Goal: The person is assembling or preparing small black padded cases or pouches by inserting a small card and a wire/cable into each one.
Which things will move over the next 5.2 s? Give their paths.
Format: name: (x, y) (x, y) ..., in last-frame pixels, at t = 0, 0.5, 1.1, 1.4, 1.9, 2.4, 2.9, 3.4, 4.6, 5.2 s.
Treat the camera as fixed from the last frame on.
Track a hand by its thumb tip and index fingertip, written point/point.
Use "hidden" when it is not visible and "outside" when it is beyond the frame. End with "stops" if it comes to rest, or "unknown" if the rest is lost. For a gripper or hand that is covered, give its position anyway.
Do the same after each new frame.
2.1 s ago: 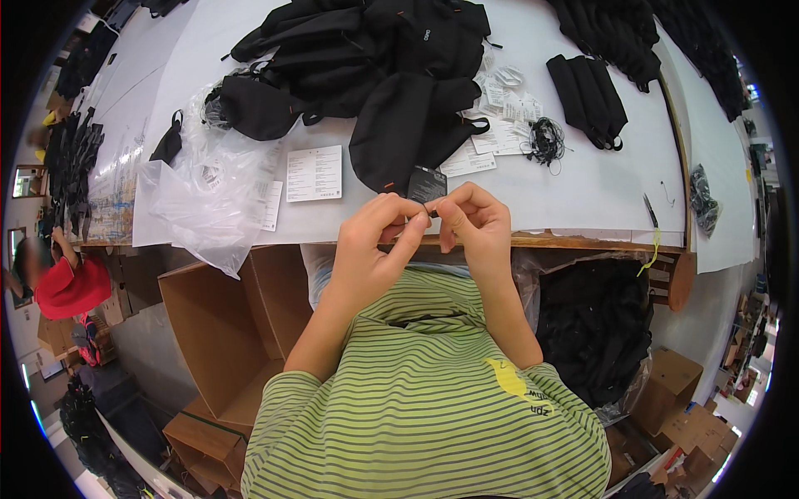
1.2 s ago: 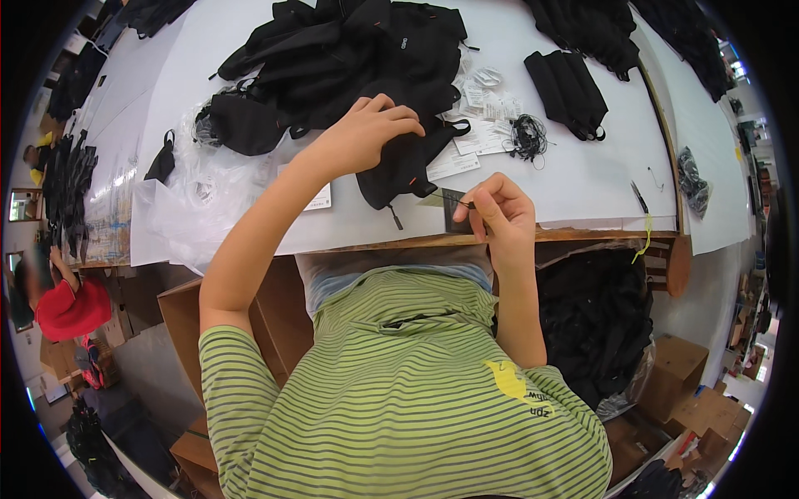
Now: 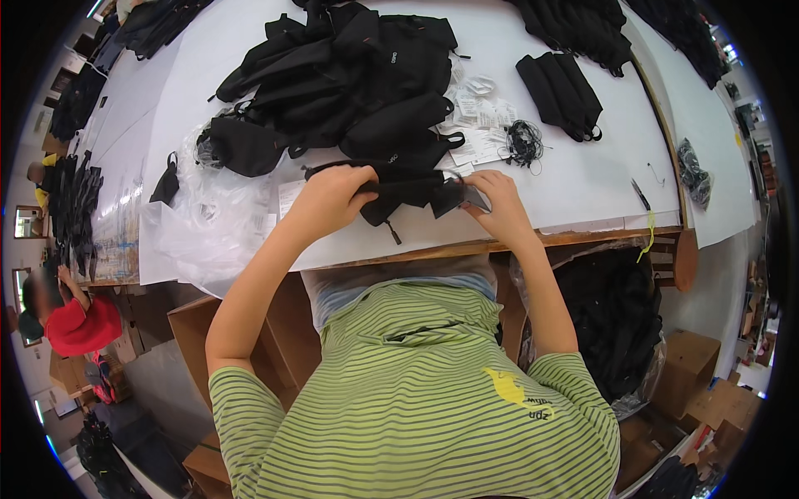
black zippered pouch: (385, 185) (374, 169) (399, 250) (401, 257) (412, 257) (439, 278) (475, 255) (500, 213) (425, 215) (361, 190)
black and white tag card with cord: (474, 196) (515, 205) (514, 183) (500, 188) (434, 222) hidden hidden hidden hidden hidden
small white sachet: hidden hidden hidden hidden hidden hidden (460, 101) (491, 127) hidden hidden
left hand: (371, 193)/(372, 180) (364, 186)/(361, 176) (382, 270)/(375, 260) (387, 277)/(381, 268) (405, 279)/(399, 267) (434, 274)/(428, 266) (467, 123)/(465, 111) (496, 129)/(490, 120) (425, 222)/(425, 207) (345, 175)/(359, 165)
right hand: (468, 208)/(465, 176) (499, 210)/(494, 186) (520, 174)/(506, 174) (510, 176)/(491, 181) (444, 228)/(457, 233) (455, 302)/(461, 290) (500, 289)/(504, 278) (523, 253)/(526, 244) (471, 163)/(478, 153) (423, 256)/(421, 246)

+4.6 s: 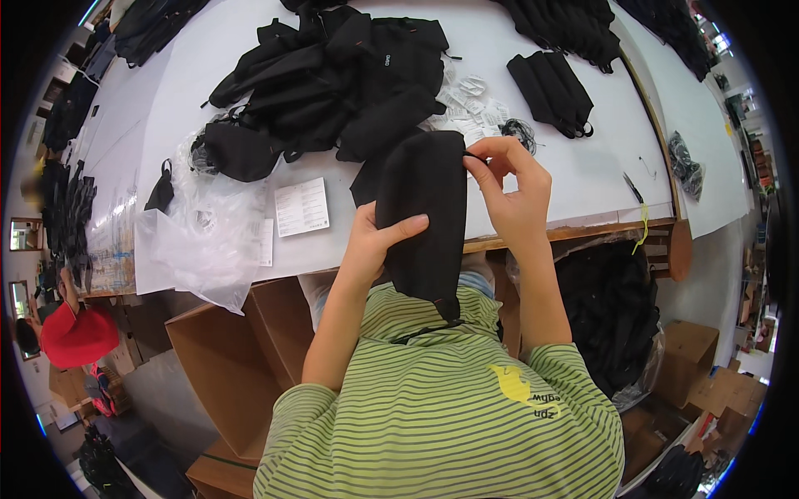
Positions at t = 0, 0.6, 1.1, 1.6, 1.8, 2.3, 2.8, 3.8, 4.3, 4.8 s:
black zippered pouch: (424, 212) (360, 190) (371, 175) (399, 184) (416, 177) (600, 67) (581, 82) stops
black and white tag card: hidden hidden hidden hidden (295, 204) (295, 204) (285, 205) (303, 213) (376, 216) (382, 222)
thin black tag cord: hidden hidden hidden hidden hidden hidden hidden (564, 62) (405, 199) (398, 205)
left hand: (423, 220)/(422, 205) (341, 176)/(354, 166) (329, 178)/(345, 160) (351, 196)/(340, 183) (359, 190)/(348, 174) (303, 215)/(269, 205) (278, 211)/(268, 210) (336, 214)/(304, 203) (385, 221)/(375, 203) (385, 228)/(383, 209)
right hand: (466, 159)/(473, 150) (423, 254)/(420, 244) (410, 251)/(408, 223) (456, 197)/(455, 180) (467, 187)/(465, 169) (614, 92)/(613, 97) (548, 143)/(552, 138) (562, 63)/(561, 55) (411, 205)/(408, 166) (404, 212)/(405, 183)

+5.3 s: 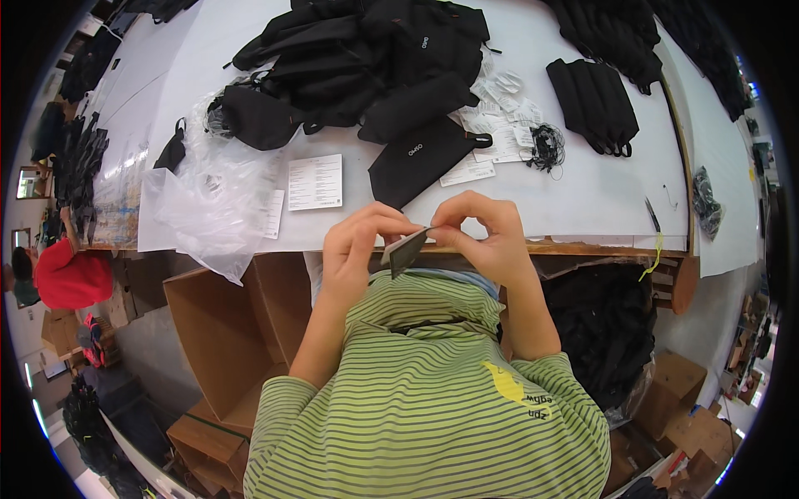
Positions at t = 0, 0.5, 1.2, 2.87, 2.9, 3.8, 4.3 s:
black zippered pouch: (261, 117) (261, 117) (262, 132) (294, 178) (296, 177) (297, 188) (297, 188)
black and white tag card: (406, 249) (425, 259) (381, 209) (335, 208) (336, 210) (355, 210) (348, 206)
thin black tag cord: (427, 228) (423, 228) (386, 215) (356, 213) (357, 214) (357, 223) (356, 228)
left hand: (399, 233)/(407, 225) (419, 230)/(417, 228) (297, 168)/(297, 154) (276, 227)/(279, 221) (279, 226)/(281, 221) (353, 236)/(347, 233) (351, 239)/(348, 237)
right hand: (431, 232)/(439, 222) (428, 231)/(429, 228) (386, 220)/(390, 222) (386, 194)/(385, 194) (386, 193)/(385, 194) (368, 216)/(370, 220) (362, 220)/(363, 221)

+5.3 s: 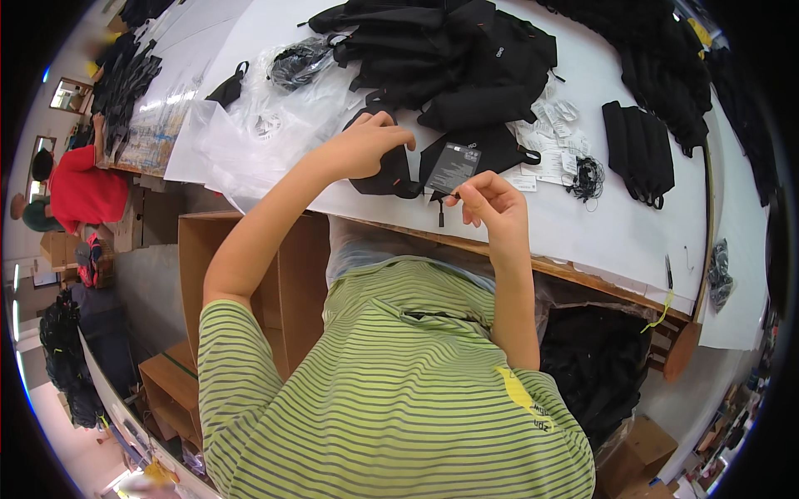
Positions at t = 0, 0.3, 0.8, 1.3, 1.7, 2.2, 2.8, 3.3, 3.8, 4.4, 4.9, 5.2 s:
black zippered pouch: (381, 160) (387, 151) (382, 148) (407, 241) (376, 312) (370, 271) (426, 278) (490, 275) (484, 280) (535, 243) (543, 215) (500, 168)
black and white tag card: (453, 168) (476, 180) (490, 170) (467, 259) (518, 269) (539, 225) (505, 187) hidden hidden hidden hidden hidden
thin black tag cord: (444, 196) (479, 196) (509, 192) (488, 259) (468, 314) (478, 230) hidden hidden hidden hidden hidden hidden
left hand: (380, 155)/(404, 148) (373, 140)/(382, 125) (358, 145)/(357, 130) (381, 262)/(378, 244) (351, 322)/(362, 313) (338, 274)/(341, 261) (395, 290)/(394, 276) (473, 281)/(483, 270) (534, 148)/(526, 126) (534, 140)/(530, 124) (531, 184)/(542, 170) (495, 182)/(490, 159)
right hand: (462, 186)/(460, 191) (487, 187)/(484, 194) (523, 188)/(518, 195) (443, 288)/(439, 241) (506, 303)/(487, 227) (536, 232)/(538, 229) (521, 184)/(503, 197) (489, 283)/(506, 280) (501, 320)/(507, 310) (545, 286)/(551, 276) (548, 260)/(557, 252) (521, 220)/(528, 214)

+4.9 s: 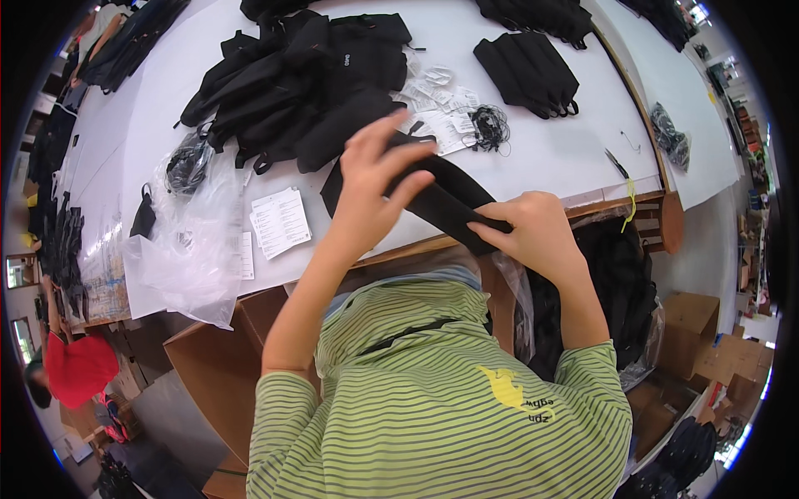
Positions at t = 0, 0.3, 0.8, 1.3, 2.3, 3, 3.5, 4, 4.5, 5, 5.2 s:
black zippered pouch: (443, 196) (380, 179) (392, 203) (386, 205) (392, 213) (337, 201) (361, 176) (383, 189) (591, 55) (564, 61) (564, 61)
left hand: (421, 172)/(424, 153) (386, 190)/(378, 167) (390, 209)/(385, 191) (388, 209)/(388, 191) (398, 225)/(395, 201) (316, 188)/(338, 188) (327, 191)/(345, 168) (340, 203)/(324, 185) (266, 230)/(234, 222) (264, 224)/(239, 221) (251, 228)/(237, 228)
right hand: (478, 229)/(484, 217) (425, 213)/(431, 202) (444, 168)/(449, 146) (439, 159)/(442, 142) (449, 153)/(448, 147) (385, 272)/(383, 264) (394, 231)/(396, 191) (435, 190)/(437, 169) (613, 80)/(611, 78) (579, 86)/(586, 87) (524, 114)/(530, 111)

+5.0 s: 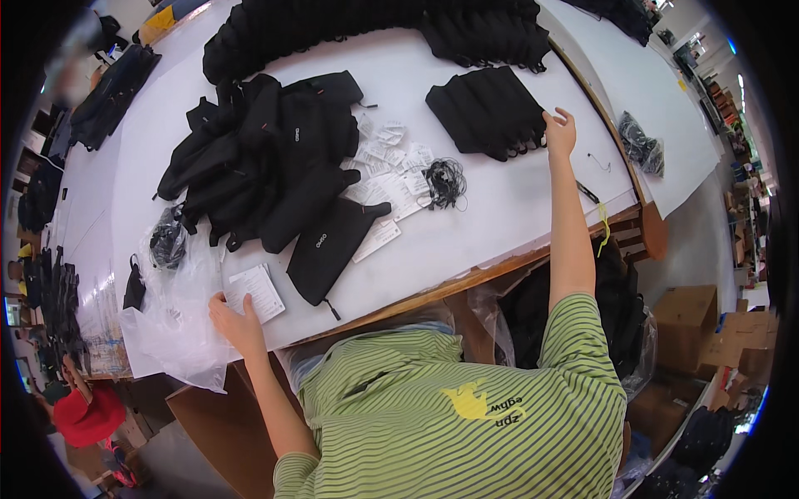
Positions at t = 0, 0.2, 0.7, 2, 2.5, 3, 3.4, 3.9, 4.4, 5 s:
black zippered pouch with white logo: (328, 248) (328, 248) (328, 248) (328, 248) (328, 248) (328, 248) (328, 248) (318, 254) (316, 285) (316, 296)
black and white tag card: (252, 293) (242, 298) (234, 311) (306, 317) (315, 309) (321, 331) (352, 333) (389, 286) (376, 276) (357, 335)
thin black tag cord: hidden hidden (424, 162) (326, 292) (329, 292) (333, 306) (337, 315) (396, 285) (367, 295) (353, 319)
left hand: (243, 295)/(221, 292) (233, 298)/(220, 299) (250, 301)/(227, 295) (319, 307)/(309, 296) (319, 308)/(314, 295) (322, 323)/(323, 311) (327, 317)/(326, 315) (379, 219)/(370, 204) (355, 310)/(349, 306) (346, 322)/(341, 313)
right hand: (540, 116)/(547, 115) (481, 160)/(488, 156) (414, 160)/(421, 160) (332, 299)/(332, 290) (334, 299)/(335, 288) (341, 304)/(341, 294) (343, 318)/(345, 307) (396, 293)/(398, 290) (375, 294)/(376, 292) (359, 323)/(361, 318)

